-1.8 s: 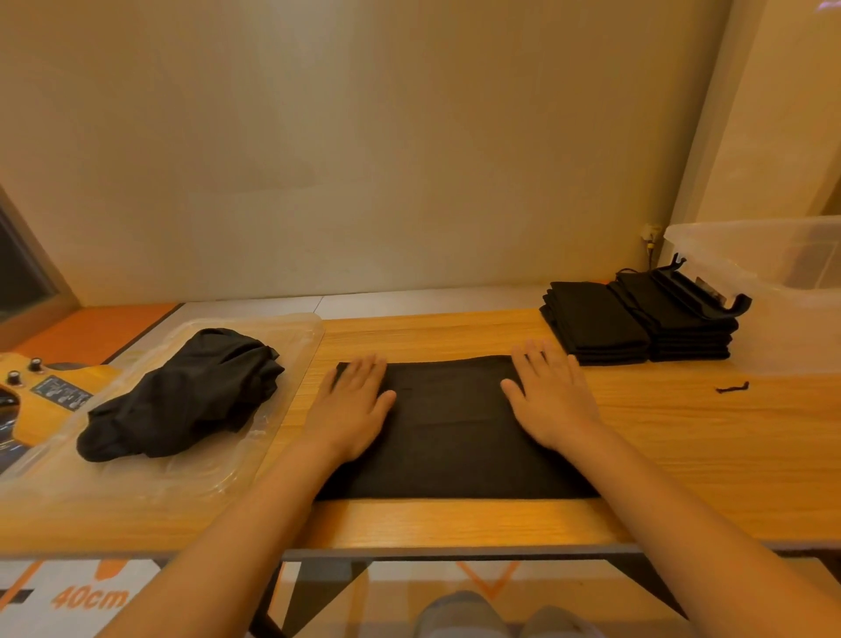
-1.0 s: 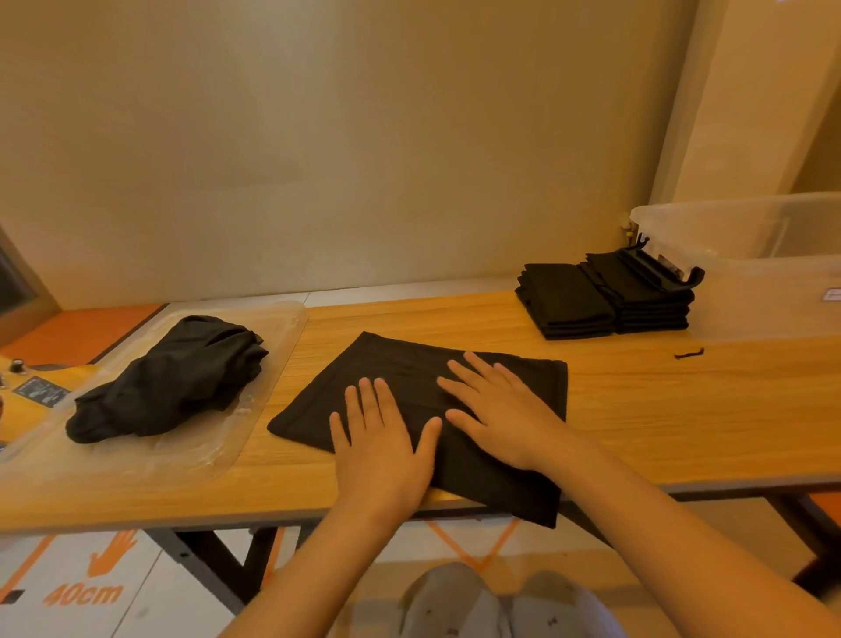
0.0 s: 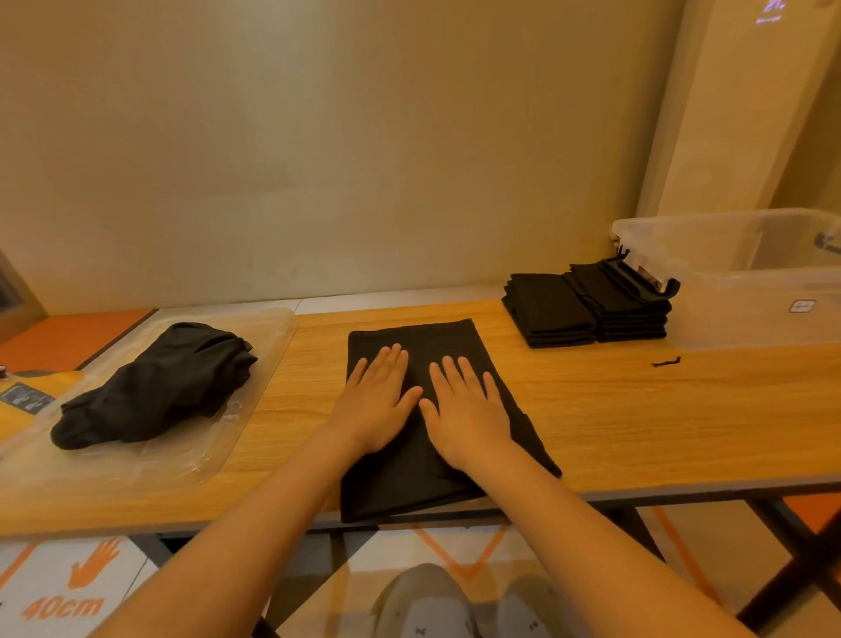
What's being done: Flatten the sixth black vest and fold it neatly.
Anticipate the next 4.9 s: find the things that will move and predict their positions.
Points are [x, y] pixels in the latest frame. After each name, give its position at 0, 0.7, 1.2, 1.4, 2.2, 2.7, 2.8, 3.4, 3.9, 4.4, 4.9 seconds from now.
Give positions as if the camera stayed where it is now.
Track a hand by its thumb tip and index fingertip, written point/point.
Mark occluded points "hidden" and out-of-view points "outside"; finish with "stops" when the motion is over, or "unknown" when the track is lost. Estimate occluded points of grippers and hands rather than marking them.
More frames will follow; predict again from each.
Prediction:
black vest: [423, 410] [428, 407] [430, 412] [440, 421] [443, 387] [441, 392] [441, 390] [436, 386] [435, 385] [434, 378] [439, 397]
left hand: [416, 385]/[403, 344] [436, 463]/[424, 407] [386, 530]/[409, 454] [363, 546]/[404, 469] [377, 337]/[378, 343] [375, 341]/[377, 349] [372, 339]/[374, 347] [360, 333]/[353, 325] [411, 365]/[397, 339] [413, 386]/[401, 354] [397, 414]/[398, 376]
right hand: [424, 395]/[435, 357] [446, 434]/[438, 395] [475, 520]/[485, 449] [513, 545]/[493, 464] [491, 324]/[493, 334] [488, 328]/[489, 328] [486, 325]/[488, 324] [493, 314]/[496, 298] [445, 358]/[448, 333] [432, 389]/[434, 357] [465, 423]/[475, 377]

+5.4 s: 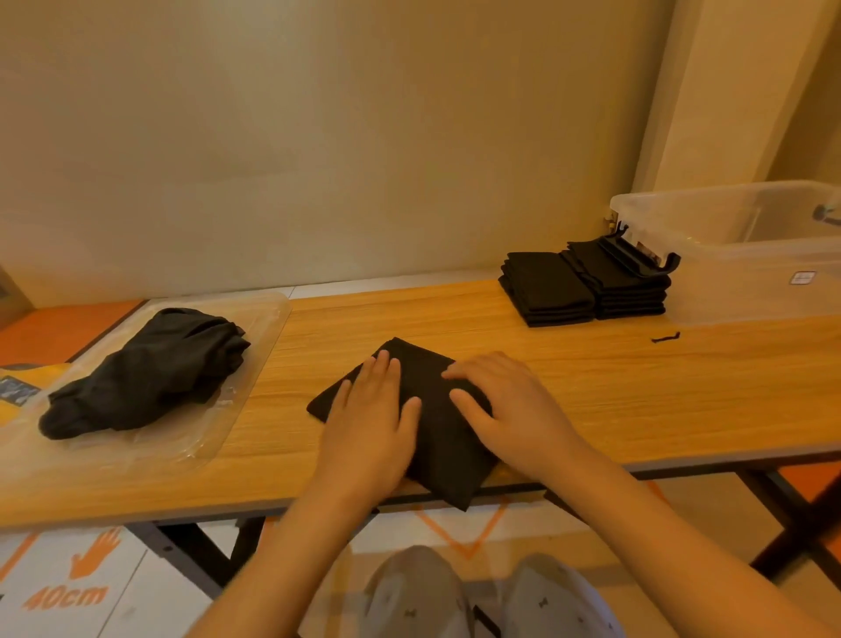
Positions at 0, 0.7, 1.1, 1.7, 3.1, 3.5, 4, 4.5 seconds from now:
black vest: [427, 414] [423, 415] [436, 431] [439, 384] [435, 389] [435, 392] [423, 394] [432, 386]
left hand: [410, 386]/[388, 341] [430, 539]/[430, 431] [382, 506]/[412, 456] [386, 359]/[402, 359] [371, 364]/[377, 367] [396, 324]/[398, 307] [404, 380]/[398, 349] [402, 375]/[384, 359]
right hand: [447, 386]/[438, 368] [450, 518]/[437, 409] [504, 516]/[463, 454] [471, 353]/[468, 345] [477, 341]/[481, 334] [450, 322]/[443, 320] [429, 374]/[434, 342] [460, 348]/[464, 317]

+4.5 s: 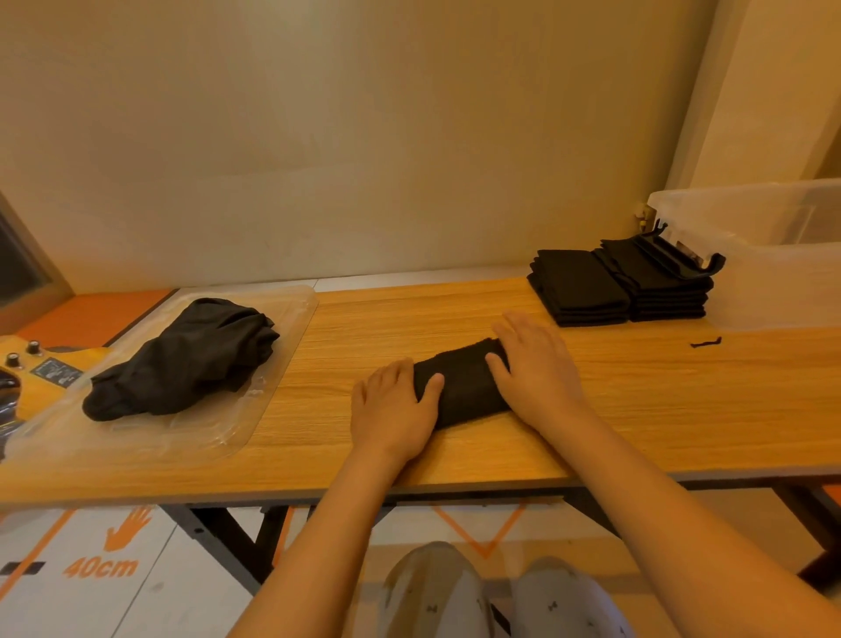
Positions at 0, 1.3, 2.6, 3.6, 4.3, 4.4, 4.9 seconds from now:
black vest: [460, 384] [462, 442] [511, 492] [587, 261] [590, 271] stops
left hand: [430, 372]/[411, 355] [441, 491]/[409, 500] [488, 471]/[512, 459] [571, 236]/[570, 246] [565, 248]/[566, 247] [565, 247]/[569, 246] [553, 222]/[535, 191]
right hand: [489, 347]/[493, 315] [485, 460]/[525, 435] [545, 501]/[547, 464] [599, 264]/[612, 269] [599, 281]/[621, 273] [597, 280]/[623, 271] [623, 239]/[653, 227]

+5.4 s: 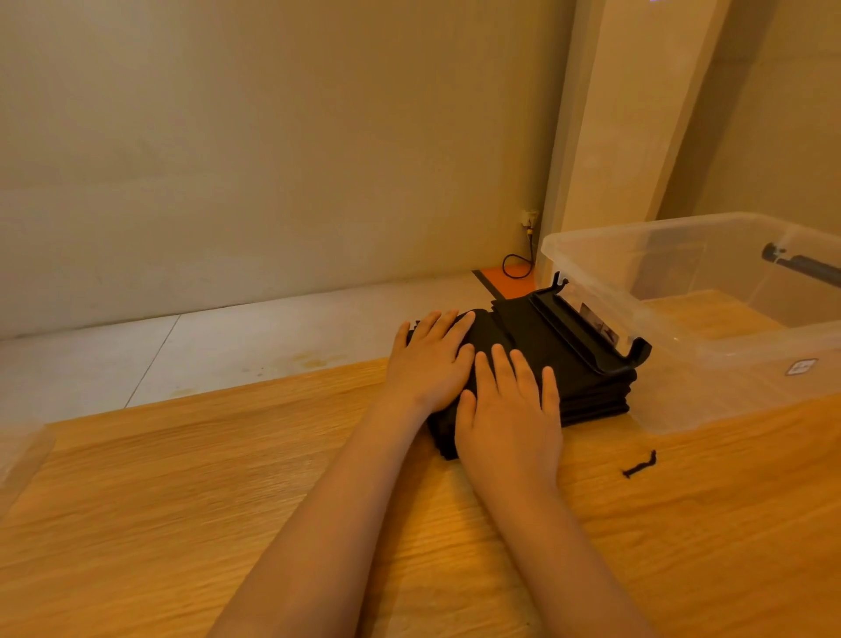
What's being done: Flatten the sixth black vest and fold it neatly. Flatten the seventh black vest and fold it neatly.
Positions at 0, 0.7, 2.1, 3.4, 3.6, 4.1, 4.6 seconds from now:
black vest: outside outside outside [285, 519] [288, 565] [333, 550] [273, 590]
left hand: [465, 339]/[469, 306] [472, 331]/[465, 295] outside [66, 475]/[57, 517] [67, 606]/[87, 550] outside outside
right hand: [467, 377]/[486, 333] [462, 384]/[488, 337] outside [337, 387]/[337, 406] [332, 456]/[347, 453] outside [210, 539]/[236, 546]

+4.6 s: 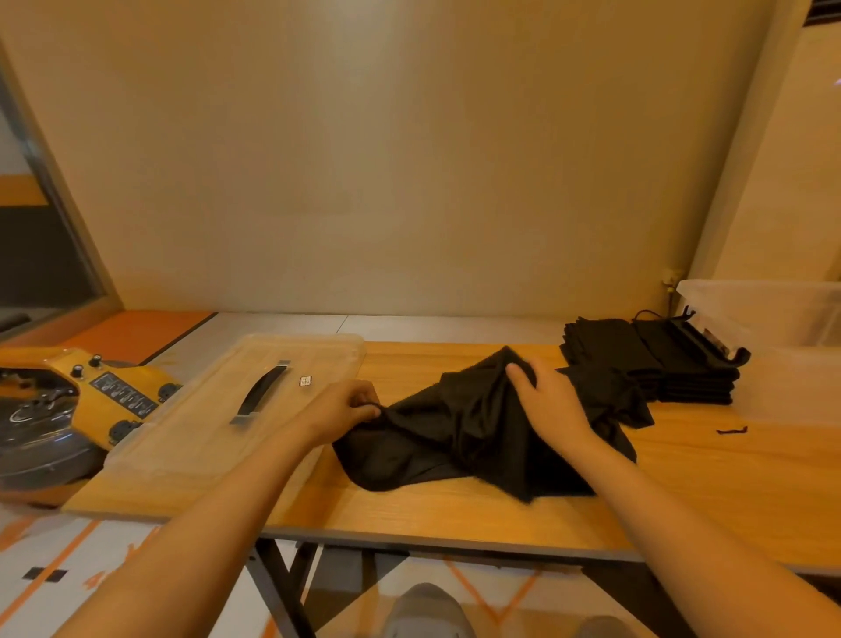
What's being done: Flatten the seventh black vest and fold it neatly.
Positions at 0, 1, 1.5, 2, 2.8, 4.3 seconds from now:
black vest: [493, 428] [495, 378] [477, 433] [495, 425] [506, 354] [486, 426]
left hand: [378, 408]/[378, 412] [394, 260]/[397, 274] [390, 380]/[377, 374] [389, 451]/[347, 455] [386, 271]/[381, 273] [374, 373]/[382, 366]
right hand: [507, 363]/[509, 375] [591, 272]/[584, 286] [469, 362]/[473, 337] [432, 404]/[434, 395] [610, 202]/[590, 221] [603, 387]/[625, 407]

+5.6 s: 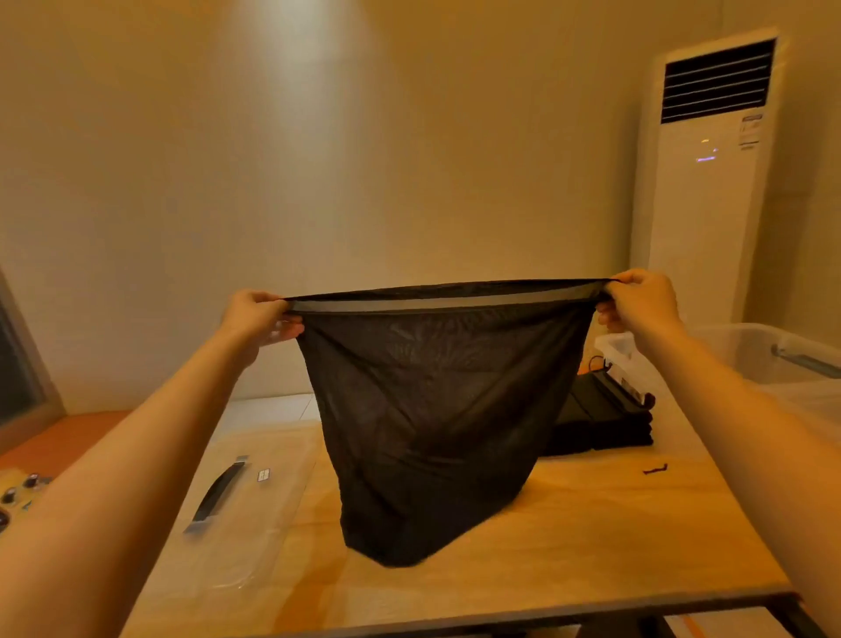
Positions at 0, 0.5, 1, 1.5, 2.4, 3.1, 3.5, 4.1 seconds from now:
black vest: [436, 408] [452, 336] [437, 328] [443, 404] [419, 383] [432, 506] [433, 534] [443, 553]
left hand: [287, 304]/[291, 304] [257, 157]/[252, 143] [202, 97]/[205, 107] [304, 331]/[307, 338] [264, 362]/[276, 360] [256, 567]/[269, 567] [245, 592]/[258, 589] [254, 585]/[266, 586]
right hand: [609, 286]/[602, 285] [623, 156]/[630, 130] [663, 52]/[667, 99] [536, 286]/[552, 306] [553, 304]/[553, 337] [612, 495]/[607, 522] [620, 525]/[617, 558] [624, 506]/[616, 534]

